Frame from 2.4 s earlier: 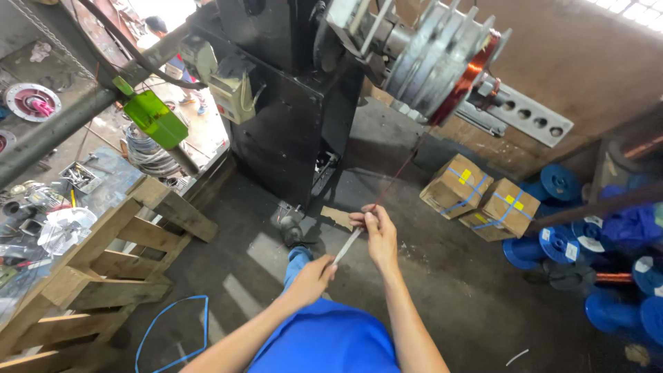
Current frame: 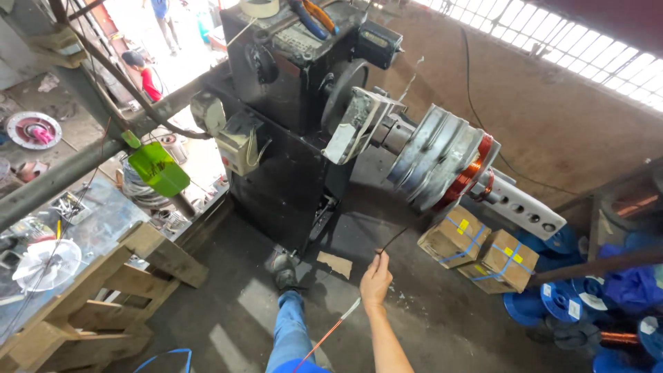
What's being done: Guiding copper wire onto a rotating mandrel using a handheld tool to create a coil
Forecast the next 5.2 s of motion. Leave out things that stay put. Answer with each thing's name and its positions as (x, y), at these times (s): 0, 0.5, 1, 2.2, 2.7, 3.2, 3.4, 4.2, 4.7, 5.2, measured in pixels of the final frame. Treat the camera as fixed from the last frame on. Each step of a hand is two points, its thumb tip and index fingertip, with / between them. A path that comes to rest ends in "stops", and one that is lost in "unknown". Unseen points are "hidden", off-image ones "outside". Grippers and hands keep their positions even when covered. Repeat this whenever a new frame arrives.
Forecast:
white wire guide tube: (350, 309) (352, 303) (373, 301) (339, 326) (340, 327) (346, 318) (344, 316) (364, 291) (387, 269) (399, 262)
copper wire: (392, 241) (394, 237) (389, 239) (383, 268) (389, 266) (389, 265) (387, 261) (401, 239) (414, 227) (430, 217)
right hand: (379, 257)/(377, 250) (381, 251)/(382, 242) (402, 251)/(401, 243) (352, 298)/(344, 290) (340, 316)/(328, 303) (348, 311)/(341, 313) (346, 309)/(339, 310) (353, 279)/(354, 281) (380, 260)/(374, 258) (387, 250)/(387, 252)

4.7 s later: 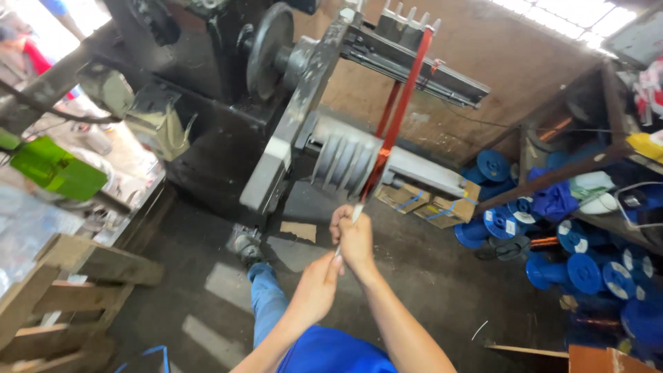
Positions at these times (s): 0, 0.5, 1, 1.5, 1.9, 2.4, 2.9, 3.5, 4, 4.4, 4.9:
white wire guide tube: (347, 233) (358, 226) (355, 228) (345, 237) (347, 231) (345, 240) (355, 235) (351, 235) (341, 242) (348, 238) (328, 259)
copper wire: (369, 186) (383, 176) (385, 165) (373, 180) (372, 180) (365, 197) (386, 172) (375, 185) (365, 194) (372, 194) (360, 192)
left hand: (339, 258)/(339, 277) (347, 254)/(348, 273) (345, 257)/(348, 274) (335, 268)/(333, 287) (338, 259)/(330, 281) (335, 270)/(334, 289) (345, 266)/(332, 291) (339, 263)/(327, 286) (331, 271)/(324, 294) (336, 266)/(332, 283) (320, 281)/(316, 306)
right hand: (340, 226)/(333, 225) (344, 216)/(345, 219) (345, 220)/(340, 220) (341, 232)/(334, 235) (344, 226)/(337, 227) (341, 217)/(333, 239) (346, 230)/(342, 233) (343, 226)/(338, 230) (337, 237)/(334, 241) (344, 230)/(338, 234) (328, 249)/(320, 252)

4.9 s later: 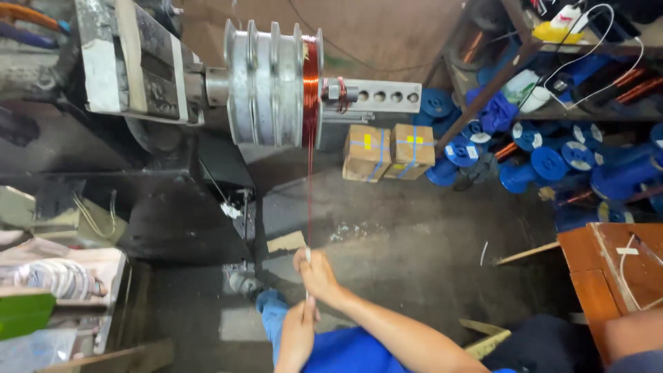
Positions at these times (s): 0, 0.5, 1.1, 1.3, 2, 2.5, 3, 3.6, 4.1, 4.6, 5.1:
white wire guide tube: (308, 274) (308, 256) (315, 253) (314, 235) (313, 245) (309, 255) (309, 261) (308, 251) (309, 256) (312, 252) (311, 248)
copper wire: (310, 197) (311, 194) (317, 201) (316, 170) (315, 178) (309, 202) (309, 207) (311, 185) (311, 205) (314, 180) (312, 179)
left hand: (309, 298)/(316, 322) (310, 293)/(313, 310) (318, 286)/(321, 308) (320, 272)/(318, 304) (318, 283)/(317, 314) (313, 289)/(312, 317) (314, 290)/(316, 315) (313, 282)/(315, 298) (312, 289)/(312, 303) (319, 290)/(320, 311) (316, 286)/(317, 314)
right hand: (303, 265)/(297, 271) (300, 256)/(295, 259) (308, 253)/(299, 253) (300, 236)/(299, 241) (291, 239)/(297, 253) (300, 258)/(296, 263) (303, 261)/(300, 267) (302, 251)/(299, 259) (299, 257)/(298, 262) (297, 259)/(299, 264) (291, 243)/(297, 259)

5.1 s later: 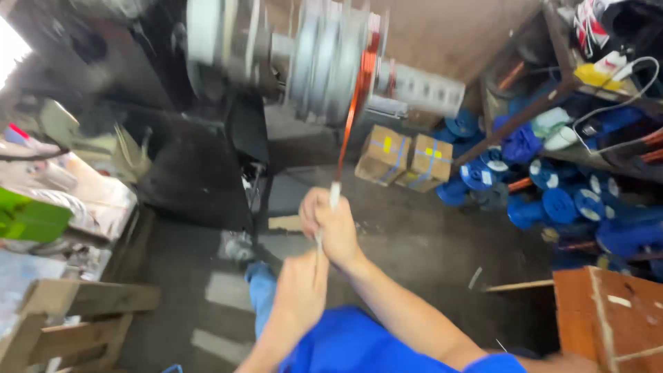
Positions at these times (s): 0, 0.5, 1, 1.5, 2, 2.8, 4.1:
white wire guide tube: (327, 216) (328, 203) (320, 228) (320, 238) (318, 239) (316, 232) (314, 241)
copper wire: (343, 152) (344, 144) (334, 179) (332, 191) (333, 188) (330, 186) (336, 161)
left hand: (323, 253)/(318, 279) (321, 244)/(316, 275) (317, 257)/(316, 277) (319, 266)/(317, 287) (316, 266)/(312, 287) (314, 258)/(313, 274) (311, 276)/(305, 299)
right hand: (315, 202)/(314, 222) (319, 187)/(314, 209) (314, 227)/(310, 229) (316, 237)/(314, 242) (314, 236)/(310, 241) (314, 229)/(311, 235) (307, 235)/(305, 240)

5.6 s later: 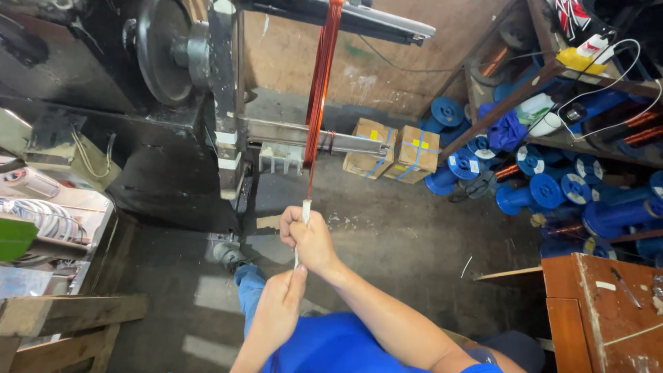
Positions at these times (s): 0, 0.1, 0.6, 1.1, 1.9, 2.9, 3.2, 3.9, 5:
white wire guide tube: (301, 234) (300, 238) (305, 225) (300, 243) (300, 233) (297, 240) (296, 232) (299, 227) (300, 218)
copper wire: (312, 174) (310, 180) (318, 168) (314, 174) (314, 160) (312, 171) (307, 180) (310, 163) (311, 161)
left hand: (302, 267)/(293, 296) (302, 271)/(292, 300) (305, 260)/(295, 289) (301, 276)/(294, 308) (299, 267)/(288, 298) (295, 273)/(286, 300) (296, 263)/(284, 288) (300, 262)/(291, 295) (294, 255)/(298, 285)
right hand: (292, 233)/(287, 236) (292, 237)/(287, 241) (293, 222)/(289, 227) (290, 241)/(289, 247) (289, 232)/(285, 237) (287, 238)/(283, 243) (287, 231)/(282, 234) (286, 225)/(284, 227) (290, 207)/(283, 218)

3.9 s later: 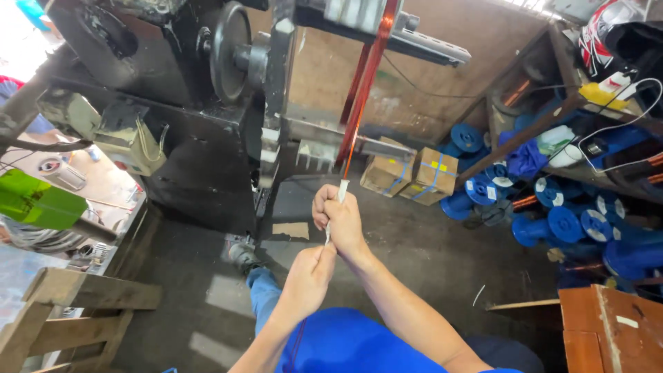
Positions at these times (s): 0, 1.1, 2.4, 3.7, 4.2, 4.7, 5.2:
white wire guide tube: (335, 212) (333, 208) (320, 238) (322, 261) (331, 246) (327, 240) (325, 236)
copper wire: (350, 155) (348, 157) (339, 176) (339, 189) (349, 178) (343, 183) (340, 186)
left hand: (332, 245)/(322, 274) (326, 240)/(326, 269) (309, 269)/(316, 283) (314, 296)/(318, 316) (321, 282)/(325, 298) (319, 272)/(321, 290) (318, 269)/(321, 285)
right hand: (322, 210)/(321, 211) (324, 198)/(318, 207) (328, 217)/(314, 219) (328, 237)/(322, 250) (339, 222)/(330, 235) (333, 214)/(325, 225) (331, 214)/(323, 224)

